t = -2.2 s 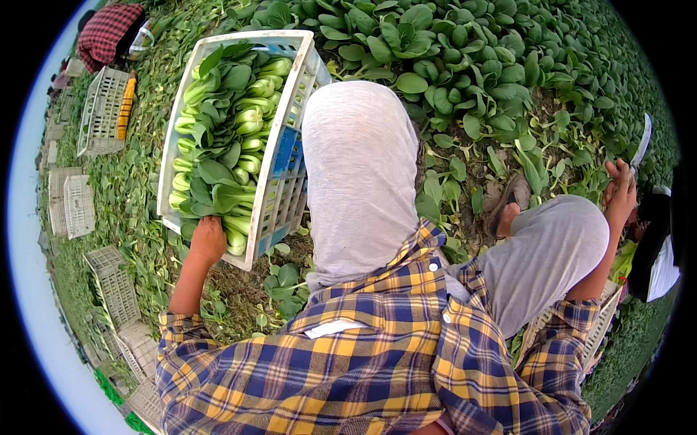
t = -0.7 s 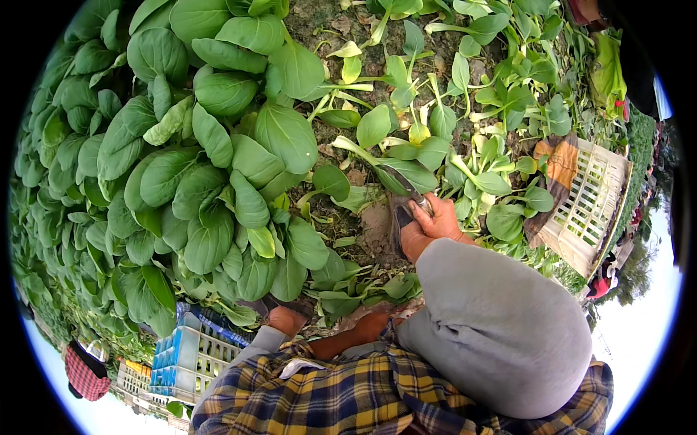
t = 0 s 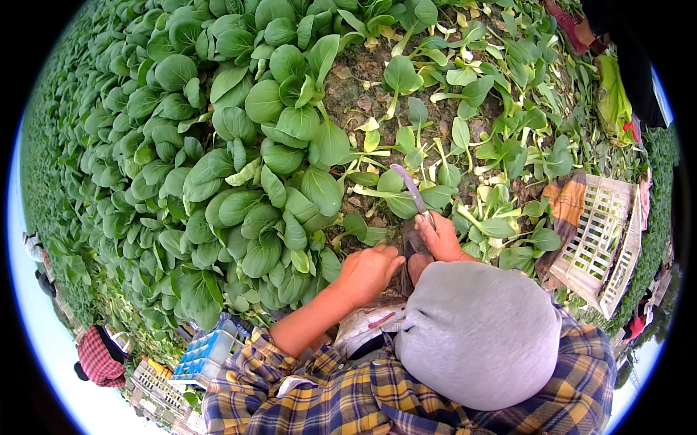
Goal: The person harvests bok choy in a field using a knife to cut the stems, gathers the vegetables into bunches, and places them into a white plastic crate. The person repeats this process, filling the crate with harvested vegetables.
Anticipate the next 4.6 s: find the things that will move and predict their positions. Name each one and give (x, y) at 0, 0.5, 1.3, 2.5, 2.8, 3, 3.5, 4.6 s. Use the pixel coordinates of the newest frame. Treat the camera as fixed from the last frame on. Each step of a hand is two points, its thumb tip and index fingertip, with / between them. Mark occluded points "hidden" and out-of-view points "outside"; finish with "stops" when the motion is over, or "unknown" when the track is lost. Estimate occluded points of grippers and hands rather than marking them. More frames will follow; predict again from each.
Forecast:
curved knife with wooden handle: (417, 198) (356, 109) (347, 116) (466, 123) (421, 131) (431, 126) (439, 107) (338, 145)
large bunch of bok choy: (292, 111) (284, 114) (284, 116) (426, 178) (403, 217) (403, 194) (400, 182) (305, 203)
left hand: (401, 260)/(390, 260) (278, 140)/(279, 121) (279, 142)/(286, 128) (408, 240)/(401, 186) (423, 220)/(399, 173) (405, 202)/(390, 172) (411, 183)/(408, 172) (302, 209)/(297, 188)
right hand: (418, 218)/(420, 226) (362, 126)/(368, 128) (358, 128)/(367, 126) (442, 156)/(438, 153) (421, 183)/(415, 177) (427, 171)/(437, 169) (440, 132)/(418, 133) (348, 155)/(356, 149)

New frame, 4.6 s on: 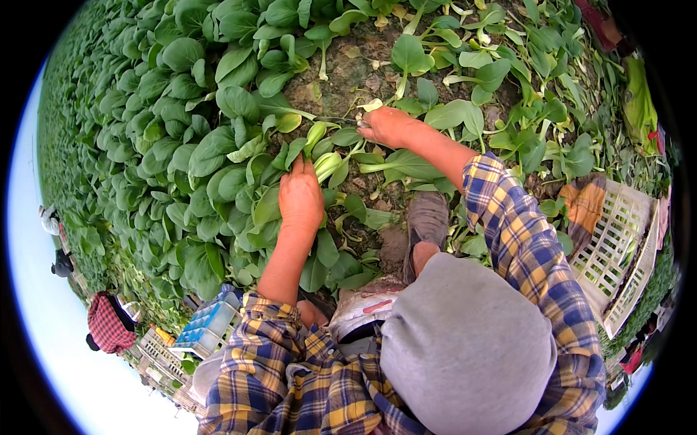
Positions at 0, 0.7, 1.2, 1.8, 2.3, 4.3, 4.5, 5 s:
curved knife with wooden handle: (351, 122) (451, 84) (404, 68) (361, 51) (368, 58) (385, 50) (450, 56) (470, 63)
large bunch of bok choy: (310, 177) (386, 228) (356, 93) (286, 71) (289, 79) (331, 36) (344, 67) (379, 152)
left hand: (308, 184)/(305, 163) (391, 235)/(397, 180) (361, 105)/(363, 86) (287, 76)/(293, 53) (288, 91)/(294, 63) (326, 41)/(346, 19) (344, 84)/(362, 42) (396, 171)/(399, 111)
right hand: (360, 133)/(370, 128) (418, 123)/(420, 112) (406, 89)/(412, 93) (363, 64)/(373, 72) (370, 74)/(379, 79) (388, 59)/(398, 77) (440, 75)/(428, 82) (441, 93)/(440, 86)

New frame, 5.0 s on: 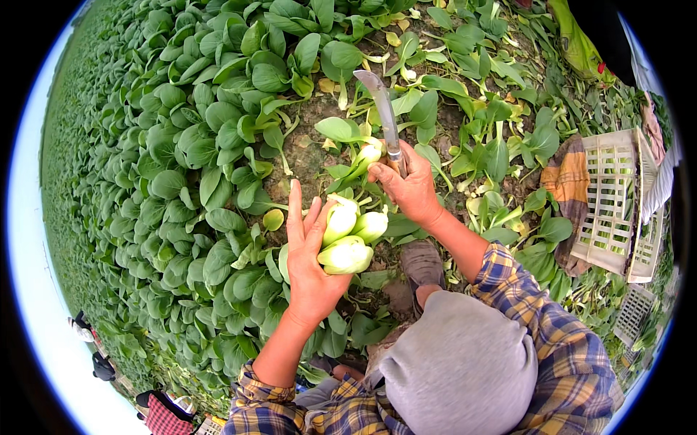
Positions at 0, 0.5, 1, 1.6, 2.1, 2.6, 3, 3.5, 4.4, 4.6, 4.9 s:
curved knife with wooden handle: (388, 123) (366, 121) (342, 95) (330, 99) (382, 102) (354, 126) (329, 147) (302, 133) (309, 141) (346, 112) (322, 116)
large bunch of bok choy: (335, 239) (293, 183) (278, 117) (280, 137) (298, 187) (276, 254) (317, 227) (259, 163) (241, 180) (268, 195) (298, 257)
left hand: (357, 248)/(339, 200) (296, 198)/(299, 168) (277, 126)/(282, 112) (281, 143)/(285, 130) (306, 204)/(293, 172) (295, 266)/(281, 231) (337, 244)/(331, 213) (255, 165)/(261, 144) (243, 189)/(243, 162) (278, 209)/(260, 168) (316, 284)/(304, 251)
right hand: (371, 166)/(373, 155) (376, 151)/(391, 153) (334, 110)/(346, 115) (335, 109)/(348, 117) (377, 133)/(369, 135) (349, 175)/(346, 156) (340, 185)/(339, 192) (314, 148)/(325, 143) (308, 155)/(321, 157) (339, 139)/(334, 143) (338, 157)/(324, 156)

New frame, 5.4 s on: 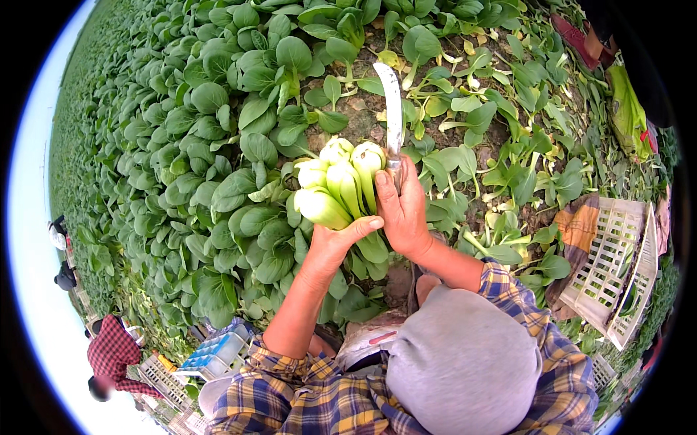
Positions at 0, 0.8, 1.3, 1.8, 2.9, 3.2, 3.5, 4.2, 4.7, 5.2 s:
curved knife with wooden handle: (394, 127) (376, 125) (195, 104) (109, 405) (140, 322) (148, 299) (165, 292) (176, 277) (144, 329) (392, 136)
large bunch of bok choy: (343, 201) (339, 182) (187, 381) outside outside (272, 422) (278, 417) (272, 414) (272, 414) hidden
left hand: (378, 218)/(358, 181) (357, 197)/(332, 175) (166, 397)/(188, 324) outside/(217, 421) outside (276, 423)/(258, 413) (281, 419)/(265, 406) (289, 430)/(258, 409) (280, 409)/(266, 402) (181, 384)/(180, 374)
right hand: (382, 170)/(381, 158) (388, 185)/(396, 148) (258, 189)/(255, 141) (134, 414)/(127, 402) (173, 331)/(175, 321) (189, 313)/(192, 301) (206, 308)/(209, 296) (208, 294)/(212, 281) (207, 353)/(207, 327) (407, 161)/(420, 151)

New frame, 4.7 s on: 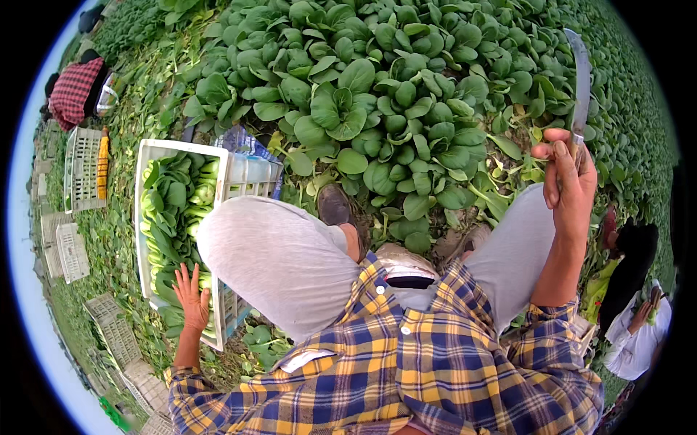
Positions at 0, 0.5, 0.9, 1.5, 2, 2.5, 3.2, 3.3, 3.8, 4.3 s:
curved knife with wooden handle: (580, 109) (530, 168) (503, 140) (483, 141) (543, 150) (505, 133) (484, 106) (483, 105) (485, 105) (488, 114)
small bunch of bok choy: hidden hidden (500, 111) (471, 108) (521, 158) (484, 90) (466, 85) (467, 86) (460, 91) (445, 81)
left hand: (209, 287)/(196, 267) (202, 134)/(205, 128) (498, 136)/(505, 129) (461, 106)/(466, 105) (504, 172)/(500, 153) (477, 92)/(482, 90) (461, 85)/(468, 83) (462, 85)/(470, 83) (457, 90)/(462, 90) (436, 89)/(438, 85)
right hand: (563, 143)/(550, 134) (527, 184)/(532, 187) (500, 148)/(498, 157) (484, 153)/(485, 159) (532, 159)/(526, 157) (503, 143)/(500, 150) (483, 114)/(478, 126) (481, 112)/(478, 123) (482, 113)/(480, 121) (485, 125)/(483, 132)

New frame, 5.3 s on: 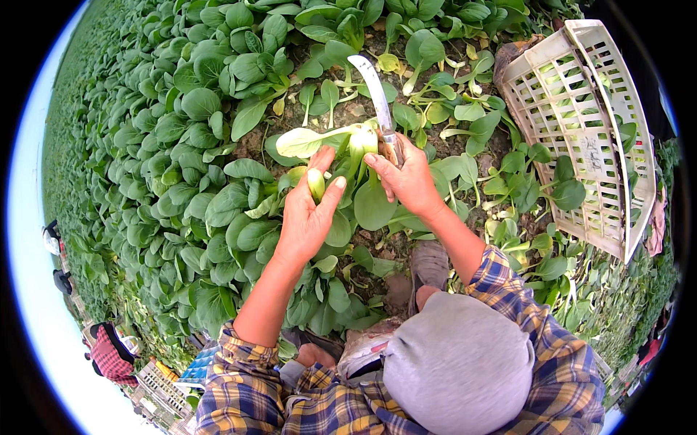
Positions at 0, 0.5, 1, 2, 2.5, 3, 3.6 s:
curved knife with wooden handle: (380, 109) (355, 142) (345, 174) (316, 96) (304, 104) (401, 69) (395, 104)
small bunch of bok choy: (335, 183) (323, 198) (334, 205) (263, 107) (255, 129) (286, 152) (347, 194)
left hand: (339, 180)/(324, 150) (341, 193)/(333, 178) (351, 203)/(335, 175) (259, 114)/(263, 99) (255, 133)/(256, 113) (296, 162)/(300, 119) (367, 205)/(356, 163)
right hand: (369, 156)/(374, 146) (375, 179)/(379, 155) (374, 187)/(383, 176) (318, 110)/(328, 113) (309, 117)/(319, 120) (385, 110)/(378, 98) (378, 152)/(367, 139)

